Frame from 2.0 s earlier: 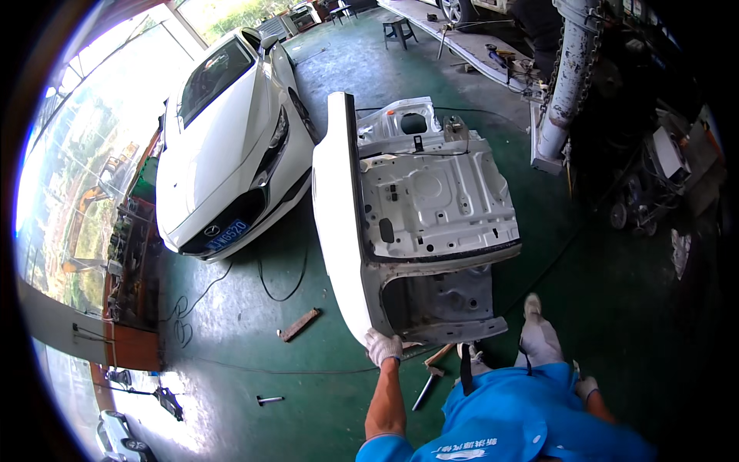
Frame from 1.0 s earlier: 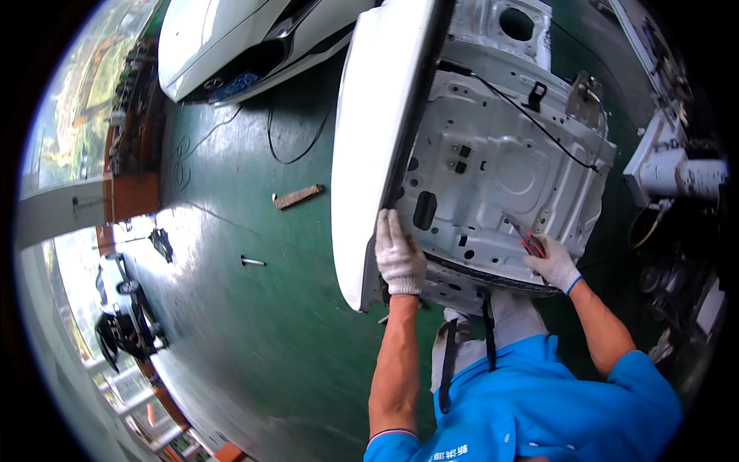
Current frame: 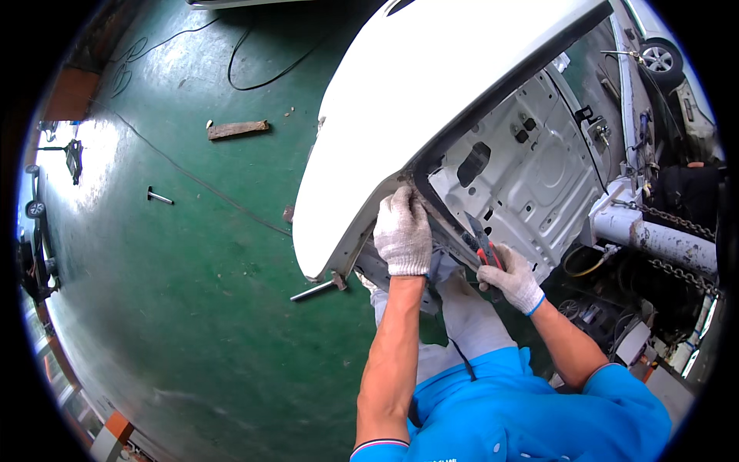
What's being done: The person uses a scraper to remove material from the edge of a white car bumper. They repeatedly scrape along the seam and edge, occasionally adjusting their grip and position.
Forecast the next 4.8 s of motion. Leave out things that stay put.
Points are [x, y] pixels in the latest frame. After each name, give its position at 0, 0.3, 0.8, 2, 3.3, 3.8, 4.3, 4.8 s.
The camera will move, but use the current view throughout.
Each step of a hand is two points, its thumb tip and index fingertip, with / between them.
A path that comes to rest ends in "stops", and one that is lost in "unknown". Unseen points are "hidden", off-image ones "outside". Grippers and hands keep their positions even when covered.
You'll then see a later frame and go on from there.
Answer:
red and black handled scraper knife: [484, 247] [488, 240] [498, 223] [476, 206] [490, 212] [491, 211] [496, 210] [486, 207]
left hand: [414, 201]/[408, 190] [419, 197]/[413, 194] [363, 333]/[350, 333] [433, 281]/[421, 263] [379, 259]/[372, 237] [398, 283]/[391, 262] [463, 285]/[462, 266] [424, 264]/[412, 241]
right hand: [483, 270]/[482, 260] [485, 263]/[484, 252] [495, 244]/[491, 232] [479, 226]/[485, 211] [491, 234]/[492, 219] [492, 234]/[491, 218] [501, 234]/[497, 217] [494, 228]/[492, 208]

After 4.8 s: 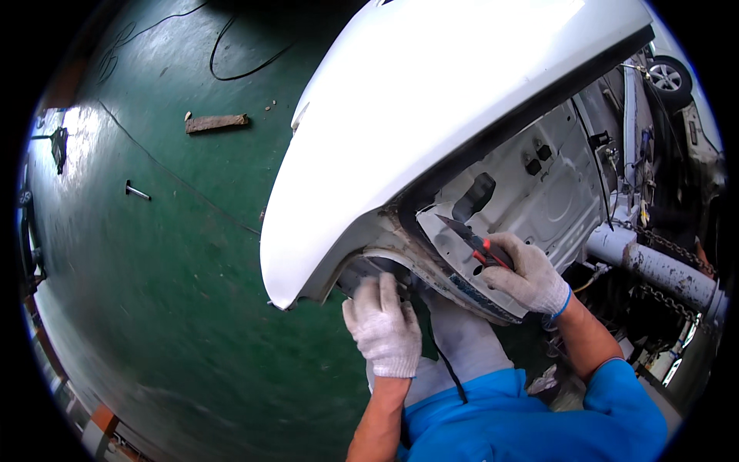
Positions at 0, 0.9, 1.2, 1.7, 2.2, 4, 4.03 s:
red and black handled scraper knife: [479, 246] [433, 220] [429, 218] [423, 226] [416, 224] [428, 241] [429, 241]
left hand: [403, 302]/[391, 278] [522, 216]/[514, 198] [521, 211]/[511, 195] [511, 221]/[505, 214] [503, 217]/[499, 213] [508, 241]/[505, 232] [510, 243]/[508, 234]
right hand: [487, 274]/[485, 245] [481, 272]/[471, 249] [478, 272]/[469, 246] [476, 287]/[467, 265] [467, 281]/[465, 264] [488, 292]/[482, 281] [488, 296]/[482, 282]

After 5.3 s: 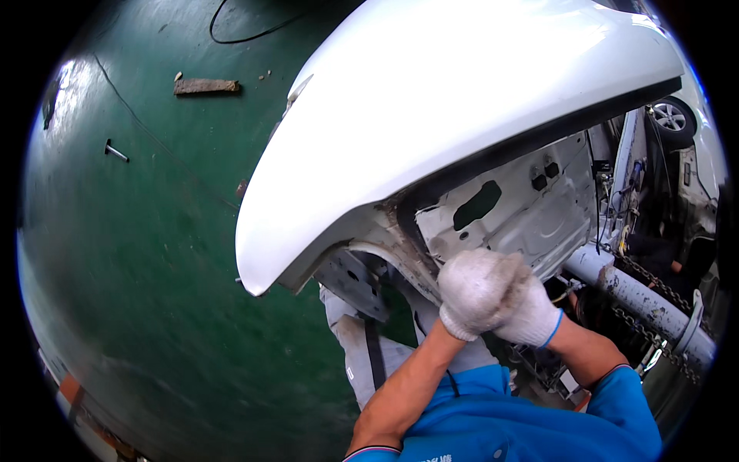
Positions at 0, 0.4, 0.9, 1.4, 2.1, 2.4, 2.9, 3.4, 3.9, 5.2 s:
left hand: [518, 270]/[518, 260] [508, 226]/[503, 218] [504, 242]/[502, 236] [497, 252]/[498, 244] [506, 231]/[501, 221] [501, 237]/[498, 231] [504, 244]/[500, 236] [508, 246]/[502, 238] [505, 237]/[501, 228] [503, 253]/[498, 246]
right hand: [482, 313]/[475, 288] [464, 278]/[459, 255] [461, 290]/[459, 271] [470, 293]/[473, 287] [464, 281]/[460, 259] [458, 283]/[457, 265] [460, 287]/[457, 266] [463, 292]/[454, 265] [458, 288]/[452, 262] [460, 296]/[455, 275]

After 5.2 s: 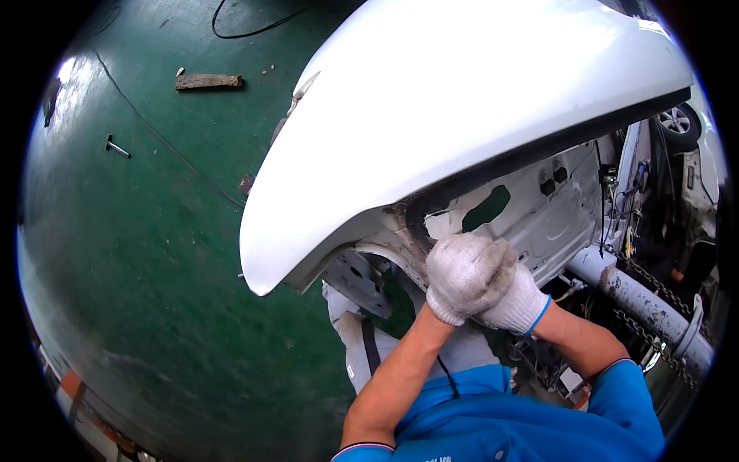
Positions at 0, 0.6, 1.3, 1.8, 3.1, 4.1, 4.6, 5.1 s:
red and black handled scraper knife: hidden hidden hidden hidden [457, 248] [450, 239] [446, 245] [440, 245]
left hand: [511, 254]/[505, 247] [499, 247]/[497, 237] [499, 243]/[494, 235] [515, 277]/[515, 258] [423, 252]/[399, 237] [409, 229]/[398, 233] [401, 229]/[394, 233] [401, 235]/[396, 235]
right hand: [466, 295]/[461, 273] [456, 289]/[454, 271] [454, 287]/[452, 265] [469, 306]/[464, 280] [469, 272]/[479, 252] [463, 264]/[477, 246] [452, 262]/[472, 246] [453, 265]/[471, 256]

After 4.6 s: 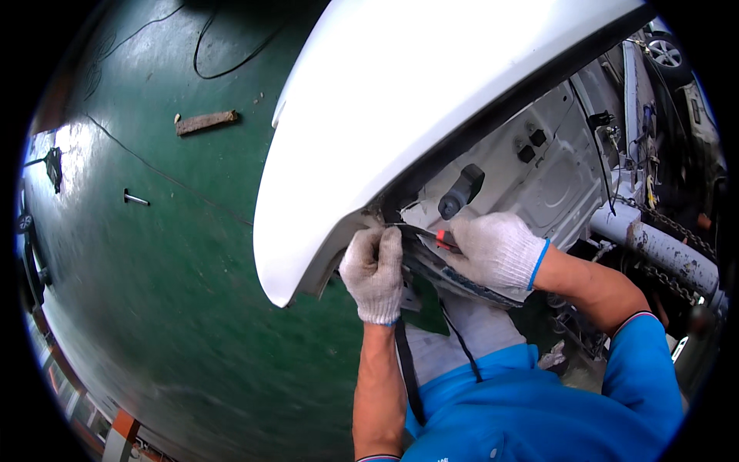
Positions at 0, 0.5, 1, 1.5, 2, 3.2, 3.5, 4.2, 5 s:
red and black handled scraper knife: [439, 238] [434, 238] [446, 243] [442, 236] [442, 238] [460, 244] [474, 245] [473, 225] [577, 139]
left hand: [392, 230]/[388, 234] [394, 235]/[390, 236] [393, 242]/[390, 244] [383, 244]/[384, 245] [388, 245]/[386, 246] [343, 308]/[341, 306] [335, 334]/[328, 332] [384, 276]/[375, 262] [543, 170]/[540, 146]
right hand: [447, 253]/[466, 234] [449, 256]/[467, 244] [460, 262]/[474, 243] [458, 247]/[473, 236] [457, 254]/[473, 233] [466, 273]/[479, 249] [478, 271]/[486, 246] [475, 251]/[472, 235] [578, 173]/[573, 145]

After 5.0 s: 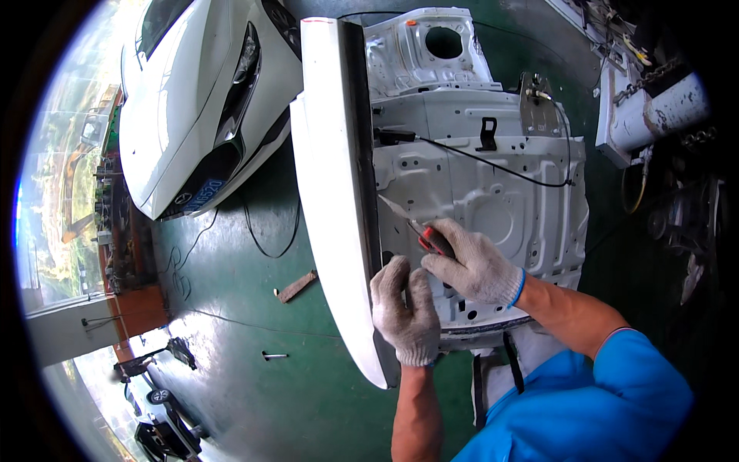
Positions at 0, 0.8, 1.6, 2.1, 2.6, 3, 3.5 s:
red and black handled scraper knife: [425, 233] [397, 182] [427, 222] [418, 218] [451, 270] [457, 303] [453, 351]
left hand: [414, 276]/[405, 263] [481, 201]/[459, 181] [483, 255]/[464, 238] [486, 247]/[467, 230] [477, 347]/[468, 338] [459, 359]/[453, 351] [423, 381]/[420, 374]
right hand: [430, 263]/[432, 232] [433, 242]/[422, 211] [455, 258]/[441, 231] [451, 271]/[435, 240] [457, 289]/[448, 264] [459, 322]/[455, 303] [454, 366]/[452, 353]

